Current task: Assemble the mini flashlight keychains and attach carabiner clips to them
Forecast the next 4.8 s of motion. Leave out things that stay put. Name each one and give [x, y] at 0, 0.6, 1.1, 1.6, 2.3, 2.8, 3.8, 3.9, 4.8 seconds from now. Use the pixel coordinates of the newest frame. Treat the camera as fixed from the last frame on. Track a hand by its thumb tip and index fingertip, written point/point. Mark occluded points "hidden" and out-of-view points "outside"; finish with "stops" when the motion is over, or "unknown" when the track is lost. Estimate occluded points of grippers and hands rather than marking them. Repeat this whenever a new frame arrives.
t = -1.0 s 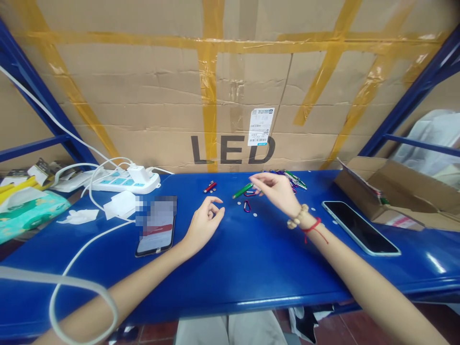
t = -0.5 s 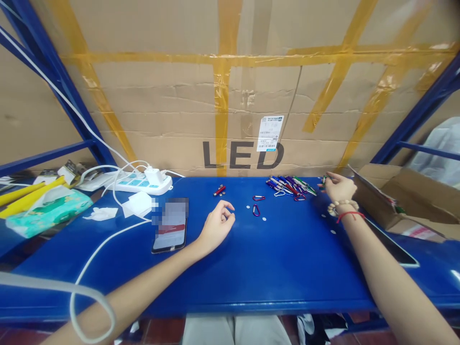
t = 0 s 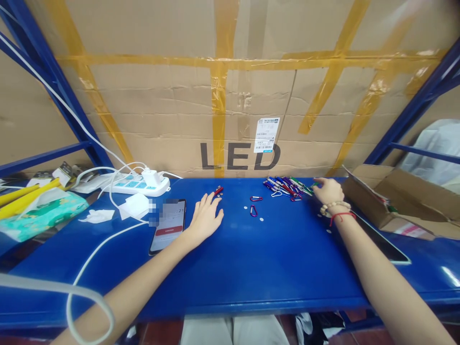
red mini flashlight: [218, 192] [218, 192] [220, 200] [235, 212] [227, 209] [223, 204] [229, 207] [229, 206] [232, 210]
red carabiner clip: [254, 211] [254, 211] [254, 211] hidden hidden [252, 215] [263, 193] [267, 187] hidden
left hand: [221, 208]/[222, 199] [222, 207]/[221, 199] [217, 207]/[220, 210] [236, 216]/[239, 211] [235, 212]/[231, 211] [232, 206]/[226, 205] [238, 207]/[234, 206] [238, 207]/[234, 207] [239, 213]/[238, 210]
right hand: [315, 187]/[312, 180] [270, 186]/[264, 185] [265, 190]/[259, 190] [248, 202]/[242, 198] [231, 198]/[228, 198] [256, 216]/[254, 212] [265, 193]/[262, 196] [271, 188]/[269, 190] [377, 171]/[396, 160]

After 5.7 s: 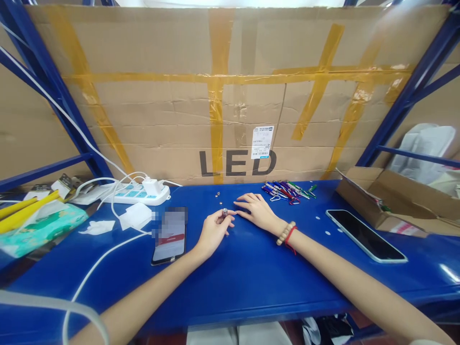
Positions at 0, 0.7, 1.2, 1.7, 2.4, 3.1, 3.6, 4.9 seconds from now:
red mini flashlight: [224, 214] [215, 210] [206, 208] [213, 212] [224, 222] [224, 220] [224, 221] [218, 221]
left hand: [232, 215]/[236, 214] [217, 211]/[222, 218] [213, 213]/[212, 210] [221, 211]/[218, 217] [233, 224]/[223, 228] [237, 220]/[224, 226] [234, 222]/[226, 227] [229, 218]/[217, 227]
right hand: [236, 211]/[232, 206] [228, 224]/[221, 214] [253, 195]/[247, 192] [233, 213]/[227, 209] [233, 216]/[234, 217] [234, 214]/[235, 215] [230, 218]/[229, 218] [223, 208]/[220, 205]

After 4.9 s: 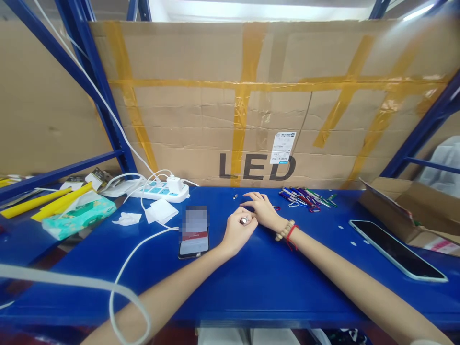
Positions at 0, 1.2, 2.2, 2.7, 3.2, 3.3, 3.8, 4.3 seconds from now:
small button battery: [234, 197] [234, 197] [238, 202] [241, 204] [248, 208] [245, 214] hidden hidden
left hand: [254, 219]/[243, 226] [241, 217]/[244, 221] [249, 223]/[243, 229] [251, 227]/[245, 231] [251, 222]/[243, 228] stops
right hand: [243, 209]/[240, 207] [242, 214]/[240, 214] [236, 201]/[232, 200] [240, 205]/[241, 206] [248, 208]/[247, 207] [248, 212]/[247, 212] [249, 220]/[246, 221] [249, 221]/[245, 222]

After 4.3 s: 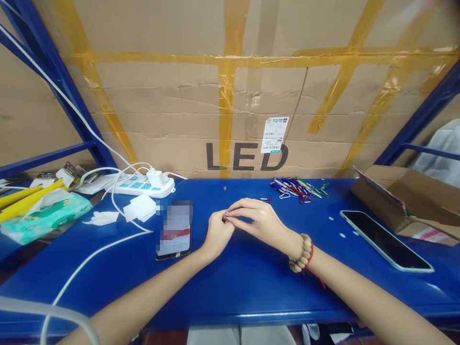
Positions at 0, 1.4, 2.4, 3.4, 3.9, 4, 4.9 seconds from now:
red mini flashlight: [225, 218] [225, 215] [236, 214] [236, 214] [226, 208] stops
red carabiner clip: [265, 200] [265, 200] [265, 200] [265, 200] [265, 200] [267, 201] [249, 211]
small flashlight end cap: [225, 188] [240, 197] [240, 209] [239, 209] [229, 200] [226, 199] [224, 198]
left hand: [233, 219]/[233, 224] [233, 213]/[227, 217] [239, 216]/[241, 217] [239, 215]/[240, 215] [233, 204]/[229, 214] [232, 203]/[227, 214] [239, 204]/[228, 212]
right hand: [230, 220]/[227, 220] [240, 196]/[240, 195] [240, 208]/[241, 210] [238, 210]/[239, 211] [260, 198]/[260, 195] [262, 202]/[260, 199] [241, 214]/[235, 212]

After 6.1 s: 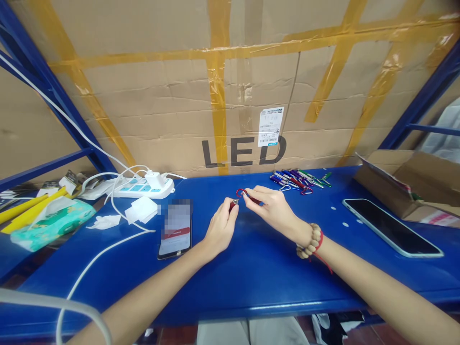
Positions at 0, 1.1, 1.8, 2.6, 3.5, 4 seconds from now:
red mini flashlight: [231, 206] [231, 205] [227, 204] [229, 207] [203, 206] [203, 206]
right hand: [246, 196]/[242, 201] [240, 200]/[242, 209] [241, 203]/[243, 211] [237, 203]/[232, 199] [301, 171]/[304, 168] [311, 175]/[306, 178]

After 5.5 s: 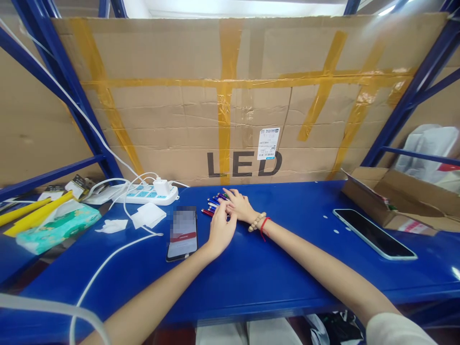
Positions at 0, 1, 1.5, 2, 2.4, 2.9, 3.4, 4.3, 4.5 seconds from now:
pile of colorful flashlight keychains: [219, 201] [231, 199] stops
green mini flashlight: hidden [241, 208] [243, 214] [244, 216] [243, 221] [243, 220] [243, 221] [242, 215] [243, 217]
left hand: [232, 213]/[235, 209] [235, 202]/[235, 205] [240, 213]/[244, 214] [232, 206]/[238, 203] stops
right hand: [222, 202]/[223, 189] [245, 211]/[240, 205] [249, 211]/[244, 224] [245, 218]/[236, 213] [243, 223]/[233, 220] [244, 217]/[239, 223] [244, 220]/[235, 219] [246, 216]/[235, 212] [246, 217]/[235, 214]

